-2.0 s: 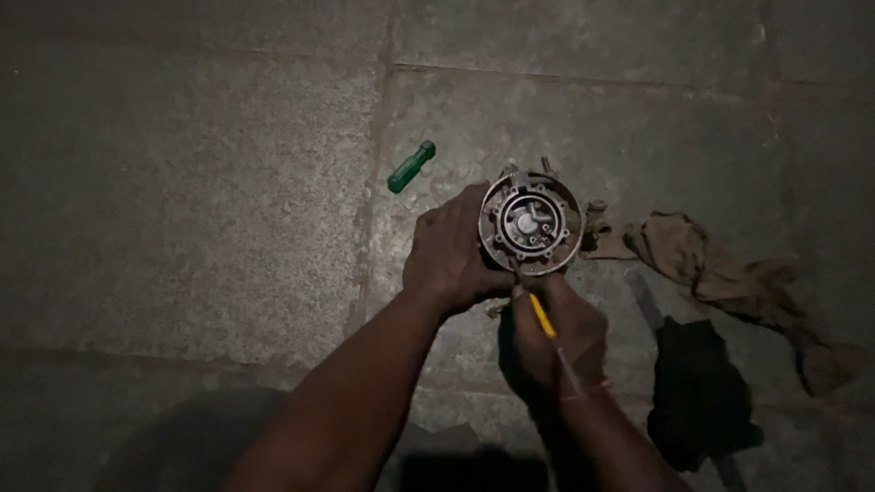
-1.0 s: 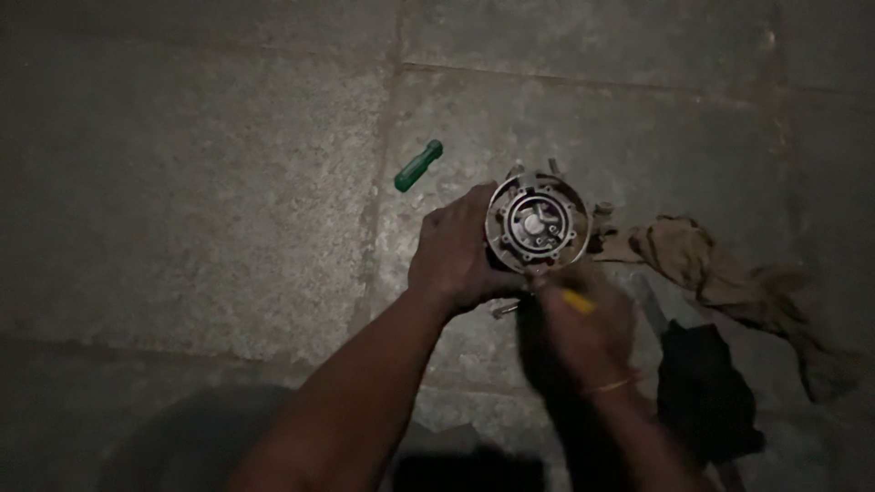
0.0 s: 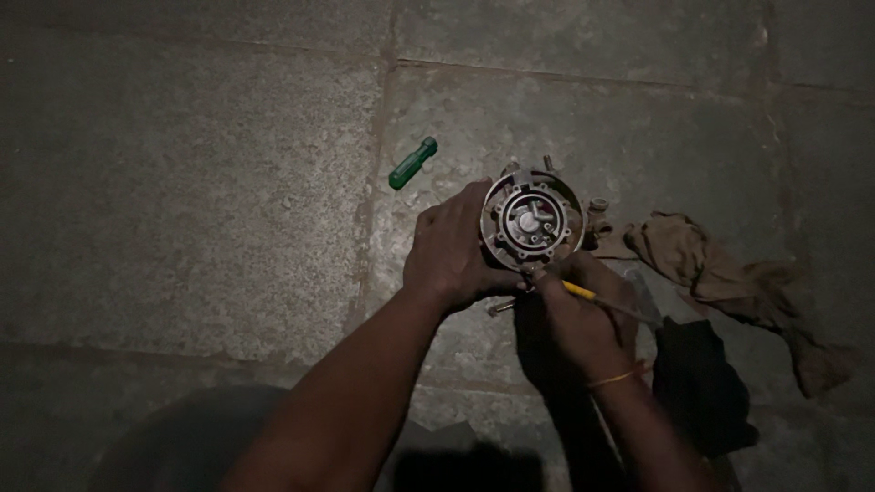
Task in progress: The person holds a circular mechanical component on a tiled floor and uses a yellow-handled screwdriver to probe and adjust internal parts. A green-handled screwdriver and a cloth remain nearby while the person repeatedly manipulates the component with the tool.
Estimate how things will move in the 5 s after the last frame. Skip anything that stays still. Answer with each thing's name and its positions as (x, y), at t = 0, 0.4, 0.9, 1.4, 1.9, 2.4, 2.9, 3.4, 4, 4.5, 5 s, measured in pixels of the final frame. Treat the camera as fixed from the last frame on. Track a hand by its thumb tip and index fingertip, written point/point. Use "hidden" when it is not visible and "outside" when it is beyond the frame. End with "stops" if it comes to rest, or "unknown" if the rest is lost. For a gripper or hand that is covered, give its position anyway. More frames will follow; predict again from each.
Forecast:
yellow-handled screwdriver: (580, 291) (556, 314) (570, 303) (564, 309) (568, 311) (576, 311) (616, 290) (627, 273) (556, 316) (554, 321) (611, 291)
right hand: (541, 273)/(553, 272) (532, 285)/(542, 280) (531, 278)/(542, 261) (536, 279)/(554, 247) (541, 293)/(553, 287) (549, 289)/(565, 289) (572, 294)/(577, 280) (582, 284)/(571, 265) (537, 287)/(552, 284) (536, 292)/(551, 284) (586, 276)/(593, 277)

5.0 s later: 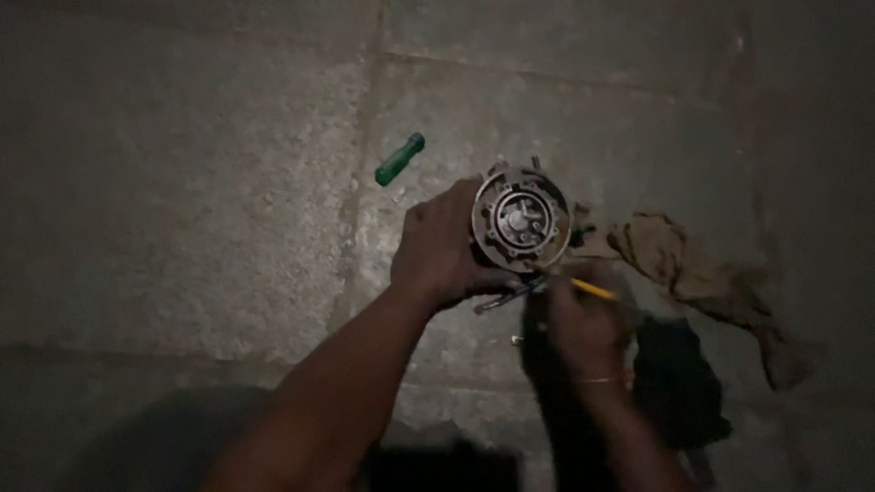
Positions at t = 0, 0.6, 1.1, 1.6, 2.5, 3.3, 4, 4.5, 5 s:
yellow-handled screwdriver: (592, 288) (595, 264) (594, 278) (607, 223) (616, 278) (618, 232) (622, 253) (614, 223) (605, 247)
right hand: (568, 274)/(574, 275) (562, 256)/(580, 243) (550, 274)/(551, 255) (566, 239)/(572, 235) (576, 280)/(566, 258) (580, 259)/(575, 250) (571, 266)/(574, 259) (577, 240)/(582, 234) (575, 249)/(584, 243)

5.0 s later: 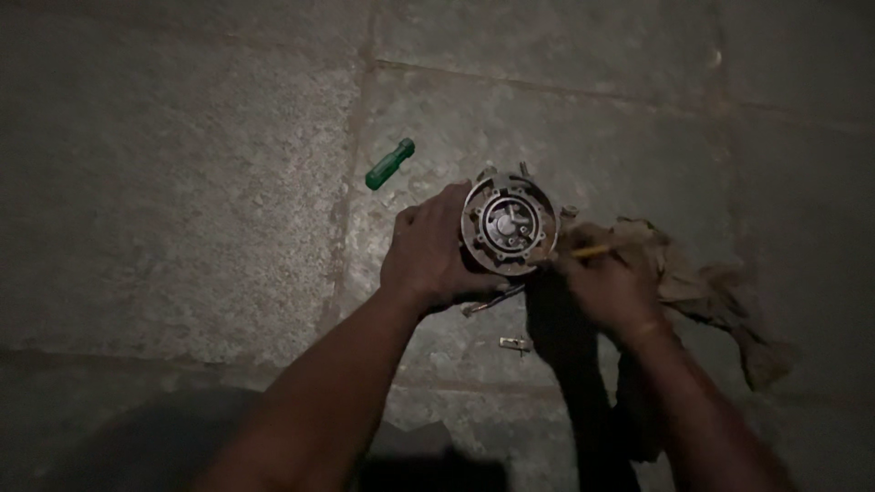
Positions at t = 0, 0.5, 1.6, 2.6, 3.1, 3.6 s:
yellow-handled screwdriver: (592, 251) (604, 271) (624, 270) (597, 251) (605, 256) (599, 261)
right hand: (563, 254)/(571, 248) (562, 268)/(570, 271) (571, 255)/(574, 260) (563, 251)/(570, 246) (564, 261)/(568, 254) (559, 254)/(563, 252)

